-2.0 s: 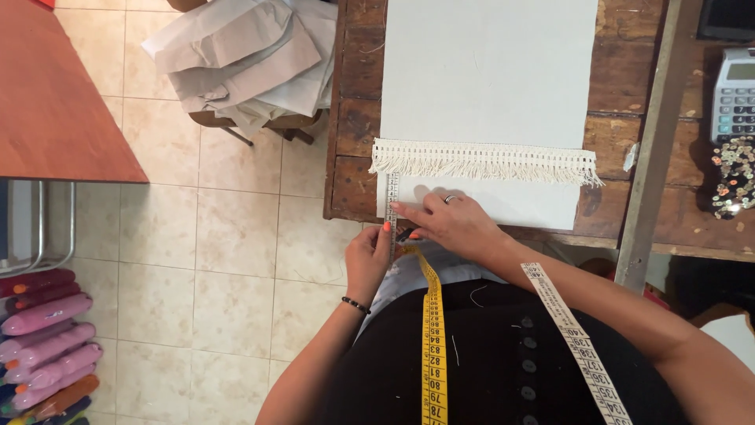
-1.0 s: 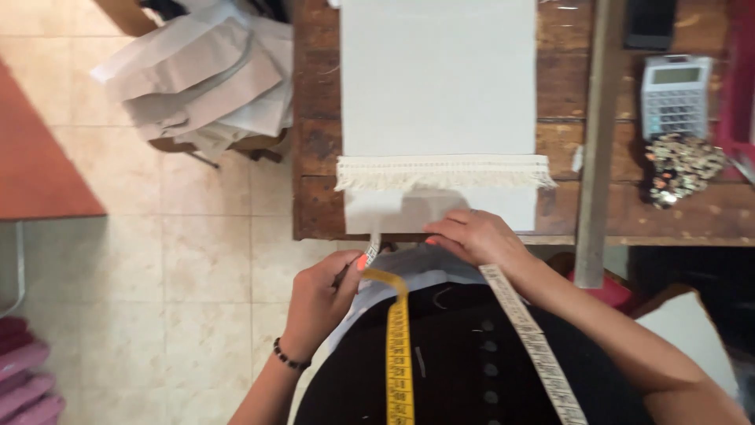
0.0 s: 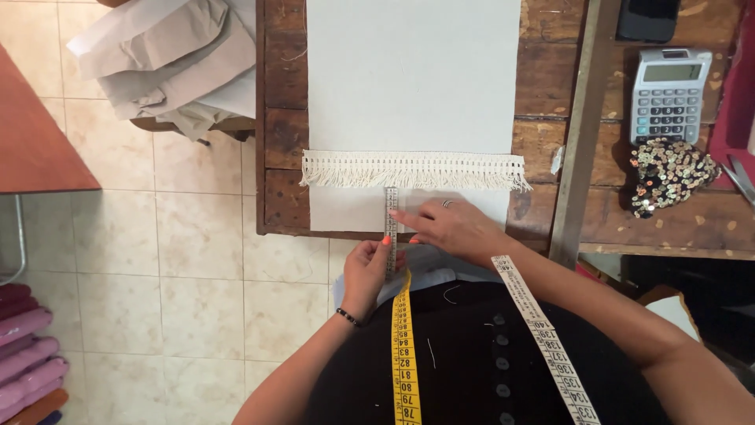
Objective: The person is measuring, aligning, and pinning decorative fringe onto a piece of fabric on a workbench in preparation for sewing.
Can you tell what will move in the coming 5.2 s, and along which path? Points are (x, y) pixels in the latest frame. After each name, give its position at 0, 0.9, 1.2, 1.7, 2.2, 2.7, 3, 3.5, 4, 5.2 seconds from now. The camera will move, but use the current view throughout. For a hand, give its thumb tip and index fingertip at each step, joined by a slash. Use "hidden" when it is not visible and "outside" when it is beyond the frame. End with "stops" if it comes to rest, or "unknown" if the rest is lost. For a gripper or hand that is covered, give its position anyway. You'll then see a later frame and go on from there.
yellow and white measuring tape: (401, 309) (402, 308) (403, 309) (403, 309) (404, 310) (403, 310) (414, 316) (464, 314) stops
left hand: (389, 237)/(393, 248) (389, 236)/(392, 248) (389, 237)/(392, 248) (389, 236)/(392, 248) (389, 237)/(391, 247) (390, 237)/(392, 247) (422, 251)/(425, 254) (470, 245)/(468, 255) stops
right hand: (411, 237)/(393, 212) (413, 228)/(393, 208) (412, 228)/(392, 208) (413, 228)/(393, 206) (413, 229)/(392, 206) (412, 227)/(391, 205) (456, 242)/(441, 226) (488, 245)/(481, 225) (491, 239)/(481, 220) (494, 234)/(480, 217)

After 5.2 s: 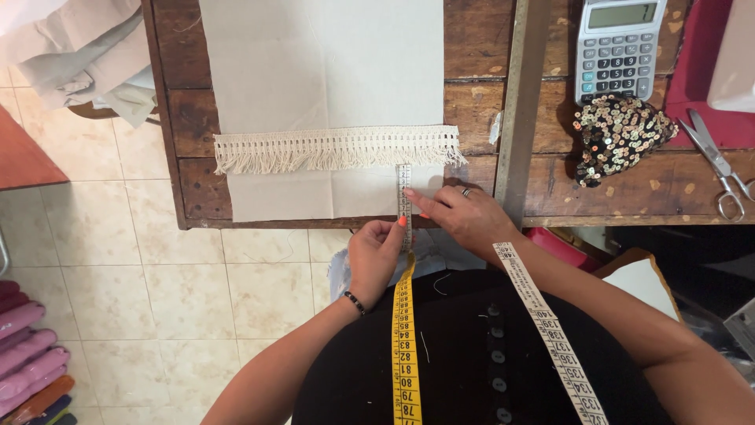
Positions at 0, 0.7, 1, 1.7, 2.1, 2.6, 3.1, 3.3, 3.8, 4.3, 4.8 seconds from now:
yellow and white measuring tape: (403, 295) (376, 286) (298, 295) stops
long metal ruler: (525, 68) (525, 68) (533, 34) (509, 24) (275, 107) (284, 101) (281, 102) (278, 103) (278, 106) (274, 105) (263, 101)
left hand: (402, 220)/(402, 230) (315, 303)/(308, 292) (300, 226)/(307, 204) (253, 118)/(253, 111) (187, 119)/(197, 92) (215, 115)/(228, 92) (222, 123)/(237, 91) (220, 126)/(237, 94) stops
right hand: (427, 212)/(410, 194) (495, 185)/(534, 136) (498, 173)/(543, 125) (516, 201)/(558, 169) (389, 116)/(399, 82) (395, 110)/(391, 84) (402, 115)/(396, 87) (403, 117)/(397, 88) (409, 119)/(404, 93) (407, 117)/(403, 91) (435, 100)/(430, 78)

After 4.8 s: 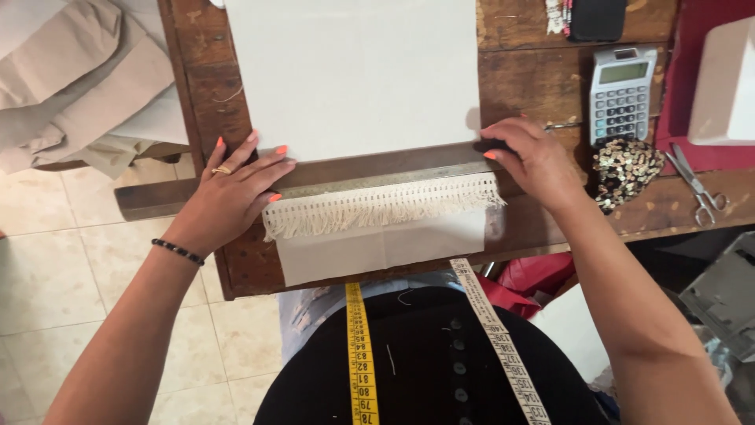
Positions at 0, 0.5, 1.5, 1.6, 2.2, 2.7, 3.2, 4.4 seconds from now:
left hand: (274, 197)/(290, 166) (276, 195)/(291, 165) (395, 253)/(397, 208) (394, 253)/(396, 208) (395, 254)/(397, 211) (346, 263)/(343, 219) (339, 256)/(321, 211) (269, 234)/(248, 200)
right hand: (487, 155)/(481, 136) (467, 210)/(462, 193) (420, 227)/(419, 195) (435, 224)/(433, 192) (475, 214)/(479, 183) (477, 210)/(481, 182) (476, 210)/(481, 180) (560, 225)/(579, 205)

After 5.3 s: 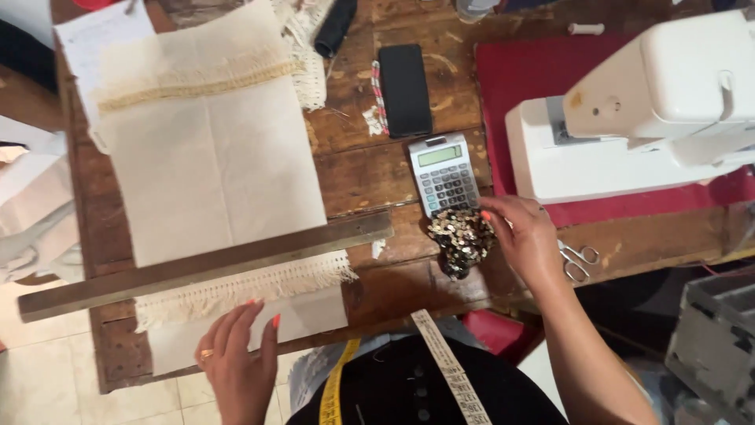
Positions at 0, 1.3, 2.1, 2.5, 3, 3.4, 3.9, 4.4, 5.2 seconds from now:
off-white fabric panel: (218, 177) (218, 177) (218, 177) (218, 177) (218, 177) (218, 177) (214, 199) (205, 193) (214, 184)
left hand: (272, 321)/(263, 305) (226, 366)/(217, 362) (222, 373)/(214, 365) (231, 371)/(222, 365) (184, 374)/(174, 368) (160, 365)/(159, 362) (163, 377)/(169, 364) (114, 301)/(126, 294) (99, 149)/(88, 133)
right hand: (486, 216)/(481, 201) (394, 192)/(385, 179) (410, 199)/(404, 188) (409, 199)/(401, 193) (384, 207)/(379, 199) (306, 333)/(298, 324) (305, 346)/(296, 330) (298, 272)/(282, 252) (237, 107)/(235, 84)

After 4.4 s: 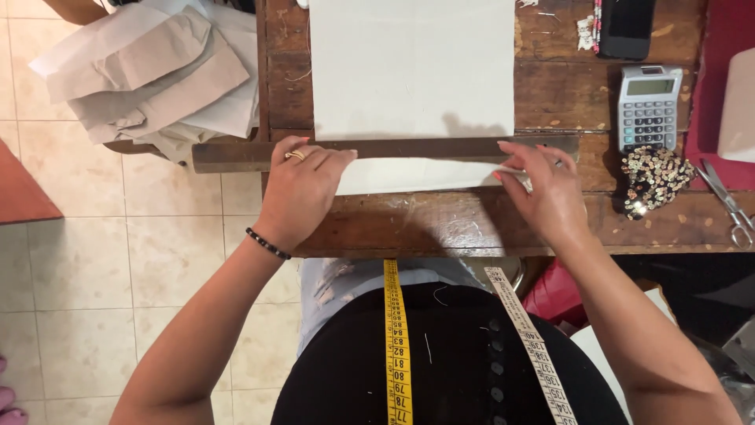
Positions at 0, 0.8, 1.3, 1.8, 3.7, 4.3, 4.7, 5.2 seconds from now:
gold braid trim strip: hidden hidden hidden outside outside (742, 129) (640, 279) (612, 295)
left hand: (339, 160)/(349, 157) outside outside outside outside outside/(737, 152) (636, 288)/(627, 285) (647, 306)/(642, 308)
right hand: (500, 175)/(502, 149) outside outside outside unknown

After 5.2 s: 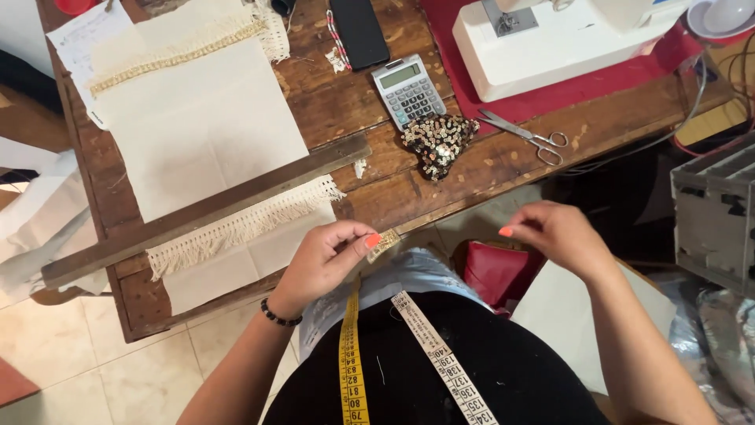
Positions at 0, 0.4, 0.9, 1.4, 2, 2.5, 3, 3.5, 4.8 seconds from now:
gold braid trim strip: (385, 243) (411, 251) (375, 253) (378, 273) (250, 291) (212, 275) (241, 233) (251, 220) (252, 222)
left hand: (375, 238)/(383, 241) (406, 239)/(413, 245) (373, 248)/(374, 264) (365, 263)/(370, 262) (197, 316)/(197, 312) (119, 306)/(126, 301) (147, 260)/(146, 262) (153, 251)/(145, 254) (156, 249)/(139, 254)
right hand: (506, 226)/(510, 231) (425, 250)/(421, 225) (530, 231)/(548, 236) (368, 250)/(354, 251) (260, 265)/(264, 267) (248, 245)/(254, 243) (303, 195)/(305, 188) (316, 181)/(318, 176) (320, 181)/(320, 174)

